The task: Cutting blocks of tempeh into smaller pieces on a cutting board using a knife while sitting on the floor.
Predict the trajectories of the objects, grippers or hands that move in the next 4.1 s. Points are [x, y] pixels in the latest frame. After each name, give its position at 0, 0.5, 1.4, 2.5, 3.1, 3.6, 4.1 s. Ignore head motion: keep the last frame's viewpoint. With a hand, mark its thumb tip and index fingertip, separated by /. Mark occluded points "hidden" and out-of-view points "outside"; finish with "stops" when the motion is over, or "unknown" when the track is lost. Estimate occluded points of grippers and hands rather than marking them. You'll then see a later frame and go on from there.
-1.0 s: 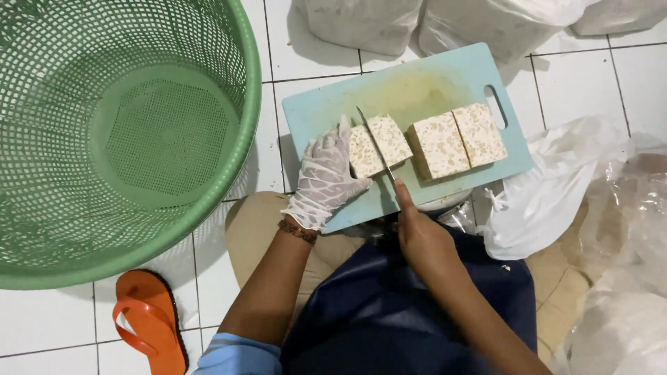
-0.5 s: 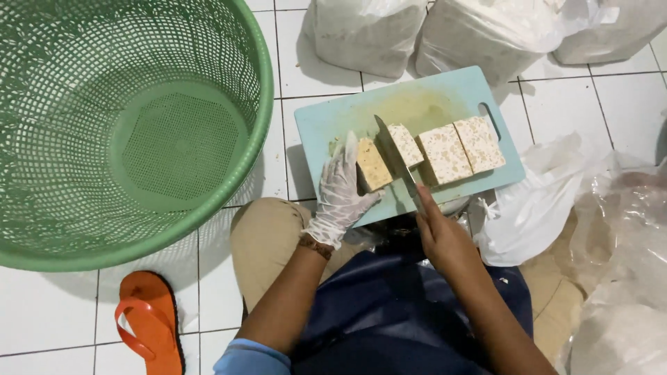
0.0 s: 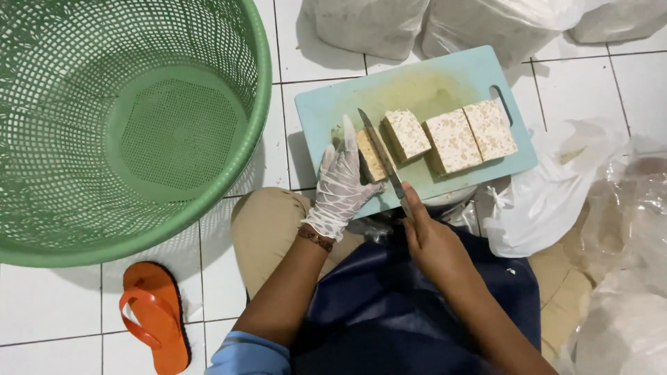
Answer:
kitchen knife: [388, 167] [382, 180] [447, 167] [410, 170] [520, 221] [548, 225] [434, 146]
small tempeh piece: [372, 155] [382, 156] [194, 105] stops
small tempeh piece: [405, 135] [405, 135] [408, 132] [400, 145] [246, 82] [210, 124] [210, 124]
white tempeh block: [451, 143] [451, 143] [451, 143] [451, 143] [451, 143] [448, 128] [417, 132]
left hand: [395, 186]/[354, 120] [370, 167]/[405, 132] [398, 125]/[379, 105] [397, 138]/[384, 124] [242, 72]/[201, 20] [418, 130]/[477, 110] [414, 161]/[387, 106]
right hand: [406, 226]/[405, 183] [400, 230]/[389, 186] [463, 228]/[463, 185] [416, 222]/[419, 181] [538, 284]/[538, 242] [560, 287]/[565, 249] [442, 202]/[449, 165]

